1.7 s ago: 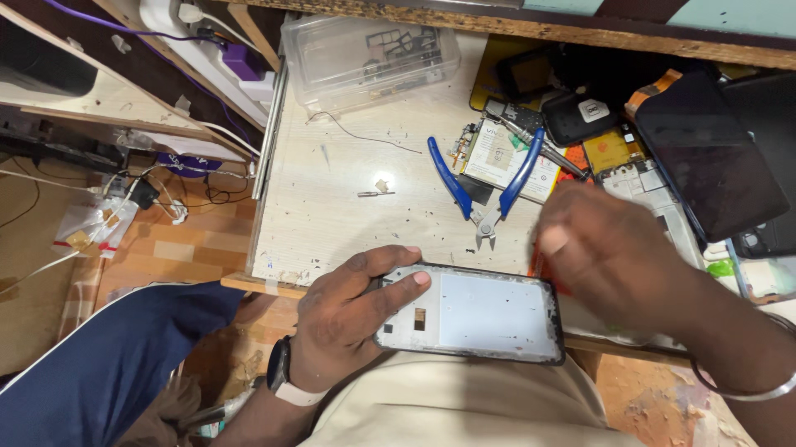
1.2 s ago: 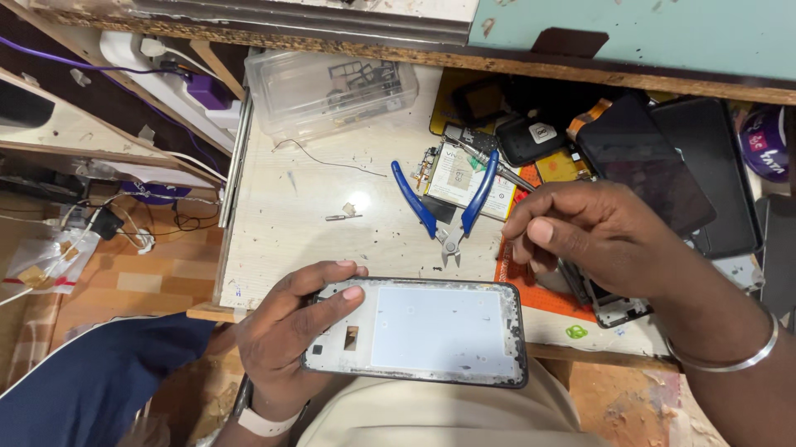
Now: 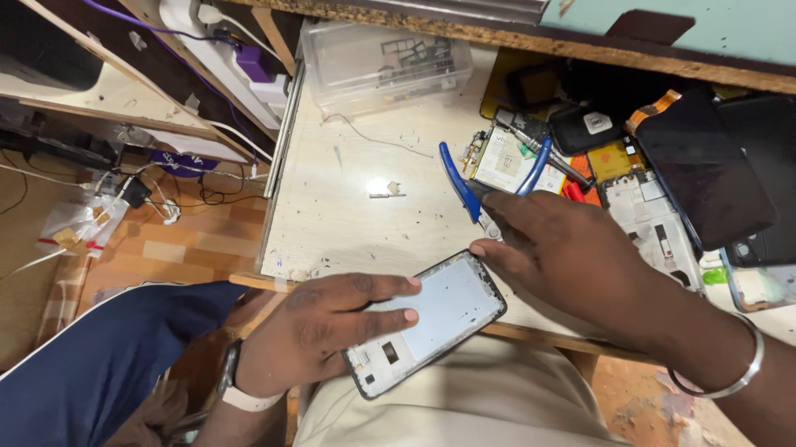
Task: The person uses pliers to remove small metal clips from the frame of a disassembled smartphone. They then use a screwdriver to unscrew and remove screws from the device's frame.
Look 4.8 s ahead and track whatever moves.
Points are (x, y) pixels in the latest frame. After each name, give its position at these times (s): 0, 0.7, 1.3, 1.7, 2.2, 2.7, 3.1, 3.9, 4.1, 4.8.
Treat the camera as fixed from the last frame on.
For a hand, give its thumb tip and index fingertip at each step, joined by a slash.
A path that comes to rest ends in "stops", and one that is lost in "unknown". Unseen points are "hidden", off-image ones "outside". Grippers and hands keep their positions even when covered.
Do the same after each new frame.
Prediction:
smartphone frame with pale blue panel: (425, 323) (420, 326) (441, 332) (443, 330) (442, 331) (441, 331) (440, 322) stops
blue-handled cutting pliers: (495, 199) (587, 226) (556, 306) (542, 314) (541, 315) (525, 309) (537, 308) (531, 306) stops
left hand: (388, 358)/(418, 316) (372, 344)/(406, 310) (411, 359)/(421, 337) (406, 356)/(446, 332) (404, 358)/(443, 333) (408, 363)/(443, 332) (406, 351)/(443, 321) stops
right hand: (481, 250)/(491, 202) (582, 263)/(674, 178) (534, 304)/(542, 294) (529, 304)/(531, 290) (530, 305)/(529, 290) (521, 287)/(514, 280) (517, 302)/(520, 280) (524, 289)/(520, 277) (524, 292)/(522, 280) (536, 289)/(522, 277)

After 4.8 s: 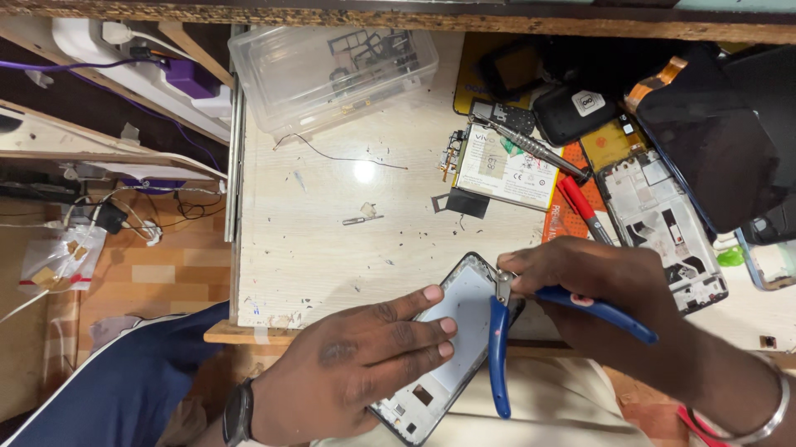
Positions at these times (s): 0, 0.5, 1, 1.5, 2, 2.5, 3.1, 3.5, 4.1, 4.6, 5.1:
smartphone frame with pale blue panel: (444, 348) (439, 336) (438, 329) (437, 328) (445, 343) (438, 323) stops
blue-handled cutting pliers: (539, 315) (519, 278) (523, 274) (510, 274) (505, 272) (529, 273) (529, 269) (520, 270) (524, 275) (524, 280) (512, 275)
left hand: (412, 389)/(448, 348) (417, 379)/(449, 333) (420, 378)/(450, 330) (414, 380)/(444, 328) (414, 382)/(455, 338) (404, 368)/(447, 319) (412, 373)/(450, 319) (411, 375)/(449, 320) (408, 374)/(446, 320) (405, 376)/(444, 320) (408, 370)/(445, 322)
right hand: (542, 294)/(526, 286) (504, 271)/(503, 259) (507, 265)/(508, 256) (516, 263)/(501, 253) (510, 259)/(502, 241) (522, 268)/(520, 250) (520, 261)/(518, 245) (513, 265)/(512, 248) (508, 266)/(503, 250) (506, 270)/(501, 254) (517, 264)/(502, 245)

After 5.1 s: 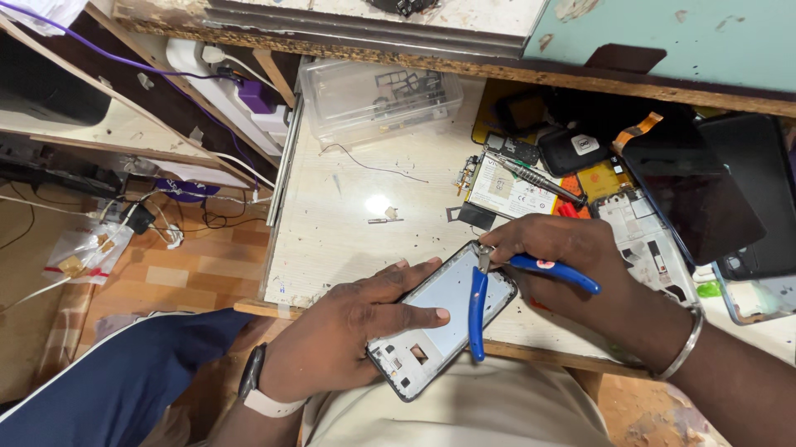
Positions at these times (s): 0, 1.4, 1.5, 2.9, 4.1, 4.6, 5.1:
smartphone frame with pale blue panel: (440, 320) (446, 321) (446, 322) (448, 322) (449, 336) (450, 338) (450, 345)
blue-handled cutting pliers: (507, 284) (520, 280) (518, 281) (518, 265) (564, 206) stops
left hand: (408, 362)/(446, 315) (413, 355)/(451, 313) (412, 360)/(450, 316) (417, 352)/(453, 314) (417, 369)/(456, 333) (411, 375)/(449, 335) (419, 376)/(452, 336)
right hand: (513, 276)/(501, 256) (521, 274)/(514, 257) (521, 275)/(513, 257) (504, 267)/(515, 257) (498, 266)/(500, 261) (575, 214)/(580, 238) (507, 293)/(509, 284)

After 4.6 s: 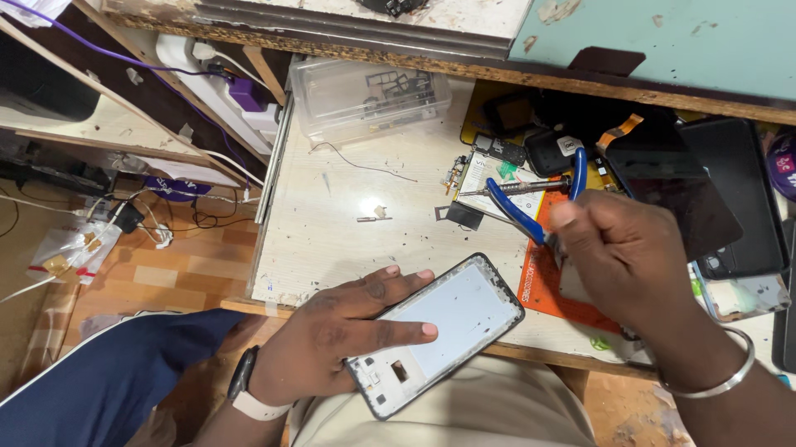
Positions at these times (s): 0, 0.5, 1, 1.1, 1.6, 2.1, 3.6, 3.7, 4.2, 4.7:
smartphone frame with pale blue panel: (435, 335) (436, 343) (425, 347) (424, 347) (430, 325) (413, 278) (400, 271) (403, 271) (407, 276) (411, 280)
silver precision screwdriver: (517, 187) (517, 187) (517, 187) (517, 187) (517, 187) hidden (511, 132) (542, 124) (590, 228) (525, 259)
left hand: (397, 372)/(434, 332) (404, 374)/(438, 333) (386, 384)/(415, 337) (386, 384)/(410, 337) (403, 356)/(387, 244) (416, 334)/(441, 246) (448, 248)/(413, 247) (450, 240)/(412, 244) stops
right hand: (559, 214)/(564, 238) (493, 292)/(495, 283) (541, 231)/(535, 274) (527, 244)/(516, 278) (500, 261)/(485, 272) (485, 257)/(474, 258) (521, 164)/(541, 158) (539, 143)/(558, 138) (558, 231)/(571, 220) (505, 268)/(502, 234)

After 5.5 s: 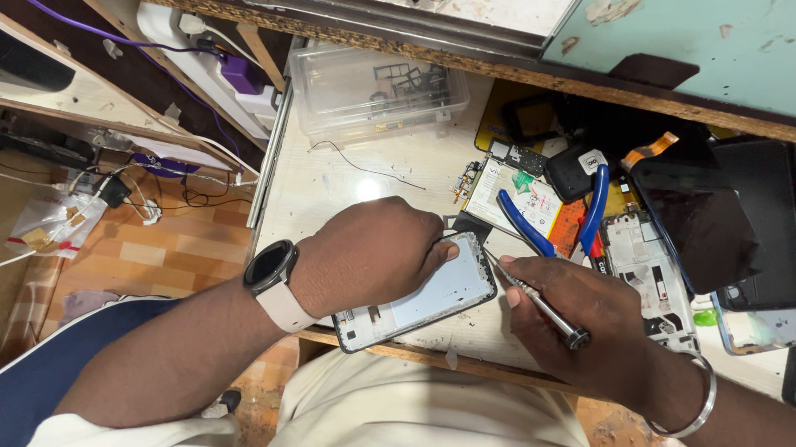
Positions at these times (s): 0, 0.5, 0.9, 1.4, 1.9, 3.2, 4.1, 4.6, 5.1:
silver precision screwdriver: (536, 299) (534, 303) (525, 313) (516, 316) (558, 282) (541, 304) (541, 292) (540, 275) (540, 283)
right hand: (511, 292)/(509, 264) (512, 294)/(510, 268) (500, 302)/(500, 272) (488, 302)/(489, 268) (529, 271)/(518, 251) (510, 296)/(505, 273) (505, 278)/(503, 256) (503, 268)/(492, 251) (500, 268)/(492, 249)

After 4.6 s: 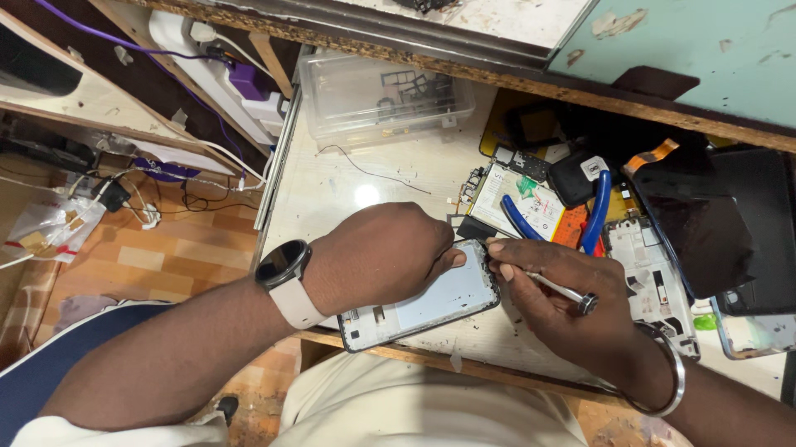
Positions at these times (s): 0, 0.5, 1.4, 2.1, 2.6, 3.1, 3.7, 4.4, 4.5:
smartphone frame with pale blue panel: (418, 297) (420, 297) (420, 298) (420, 298) (417, 296) (421, 298) (417, 306) (407, 287) (405, 286)
silver precision screwdriver: (545, 281) (546, 288) (542, 296) (532, 308) (526, 310) (532, 313) (544, 302) (578, 314) (560, 319)
left hand: (461, 260)/(422, 264) (462, 263)/(421, 266) (461, 264)/(421, 263) (460, 263)/(425, 260) (459, 260)/(421, 262) (460, 263)/(424, 264) (463, 278)/(425, 274) (418, 241)/(405, 238) (416, 240)/(393, 241)
right hand: (509, 273)/(497, 257) (506, 274)/(498, 255) (507, 282)/(497, 259) (508, 294)/(497, 263) (500, 297)/(487, 263) (508, 300)/(498, 269) (499, 278)/(482, 250) (536, 296)/(532, 267) (506, 312)/(516, 296)

